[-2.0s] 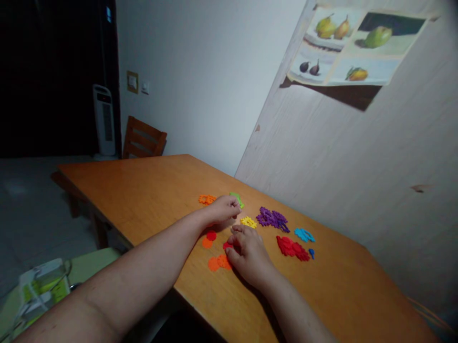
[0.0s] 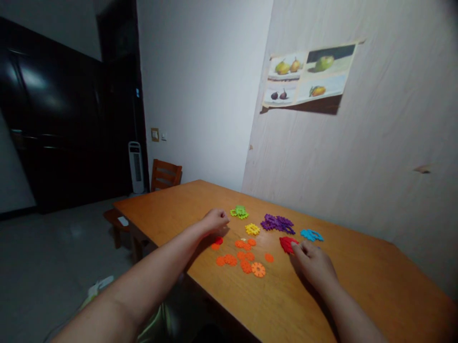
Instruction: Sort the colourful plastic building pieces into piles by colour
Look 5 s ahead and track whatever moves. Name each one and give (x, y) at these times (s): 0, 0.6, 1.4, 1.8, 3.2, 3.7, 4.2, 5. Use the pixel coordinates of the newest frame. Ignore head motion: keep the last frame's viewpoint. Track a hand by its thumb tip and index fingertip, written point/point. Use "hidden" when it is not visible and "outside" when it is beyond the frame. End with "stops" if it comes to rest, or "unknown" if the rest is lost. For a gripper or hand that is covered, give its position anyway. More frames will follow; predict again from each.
left hand: (229, 222)/(225, 224) (222, 247)/(222, 241) (225, 230)/(219, 229) unknown
right hand: (293, 244)/(300, 259) (293, 246)/(300, 258) (295, 244)/(299, 257) (312, 239)/(312, 254) (308, 241)/(310, 256) stops

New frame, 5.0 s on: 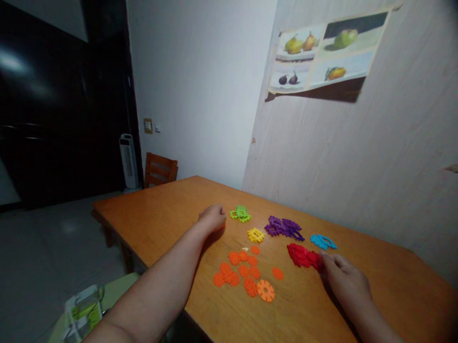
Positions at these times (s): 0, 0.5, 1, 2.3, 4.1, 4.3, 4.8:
small pale yellow piece: (245, 250) hidden hidden (249, 231) hidden hidden hidden
left hand: (224, 220)/(224, 219) (256, 249)/(250, 245) (253, 250)/(252, 243) (249, 230)/(249, 230) (222, 215)/(220, 215) (234, 225)/(234, 225) (242, 256)/(240, 249)

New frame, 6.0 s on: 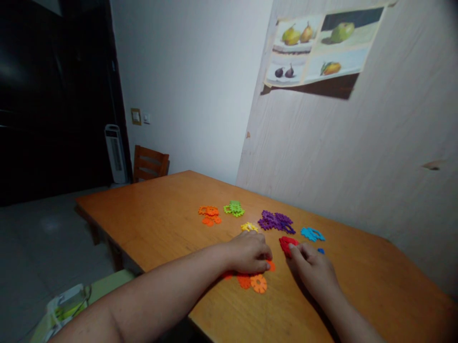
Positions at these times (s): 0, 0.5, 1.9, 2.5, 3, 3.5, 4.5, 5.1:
large light orange flower piece: (259, 283) (259, 283) (264, 284) (251, 240) (200, 218) stops
left hand: (270, 270)/(271, 263) (271, 272)/(271, 263) (257, 267)/(262, 265) (245, 243)/(248, 238) (231, 225)/(233, 223) (245, 261)/(245, 255) (240, 260)/(246, 254) (238, 262)/(248, 258)
right hand: (291, 247)/(296, 262) (273, 265)/(282, 279) (265, 291)/(267, 283) (271, 260)/(271, 254) (272, 260)/(273, 264) (271, 261)/(273, 272) stops

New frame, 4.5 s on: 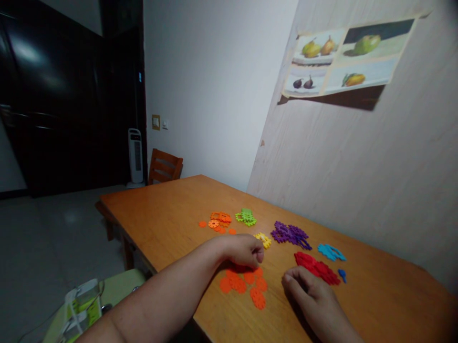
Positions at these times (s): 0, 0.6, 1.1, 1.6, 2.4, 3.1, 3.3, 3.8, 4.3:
left hand: (253, 272)/(259, 266) (251, 274)/(262, 270) (252, 264)/(257, 258) (242, 241)/(242, 239) (240, 248)/(240, 244) (239, 265)/(241, 255) (239, 260)/(239, 250) (252, 252)/(250, 246) (262, 302)/(263, 280)

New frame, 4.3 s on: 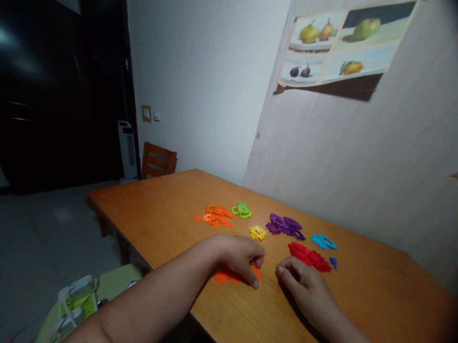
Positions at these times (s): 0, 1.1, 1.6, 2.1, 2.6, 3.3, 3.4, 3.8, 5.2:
left hand: (256, 292)/(257, 270) (253, 254)/(250, 246) (252, 266)/(254, 254) (253, 265)/(252, 255) (248, 248)/(248, 243) (242, 224)/(241, 225) (242, 233)/(242, 233) (233, 260)/(236, 251) (240, 264)/(239, 256)

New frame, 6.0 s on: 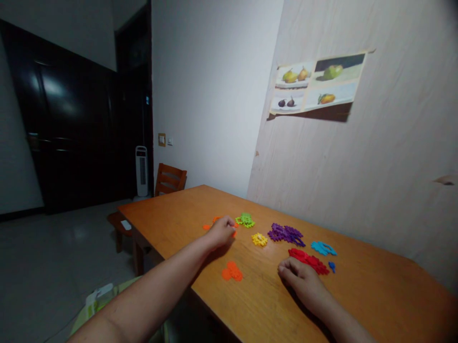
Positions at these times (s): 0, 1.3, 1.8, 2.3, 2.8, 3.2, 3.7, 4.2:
small orange disc: hidden (246, 250) (246, 250) (246, 250) (246, 251) (239, 232) hidden hidden
left hand: (233, 233)/(233, 231) (243, 241)/(239, 244) (236, 231)/(233, 238) (237, 242)/(238, 241) (247, 254)/(246, 252) (236, 227)/(235, 235) (236, 243)/(238, 241) (236, 255)/(237, 249)

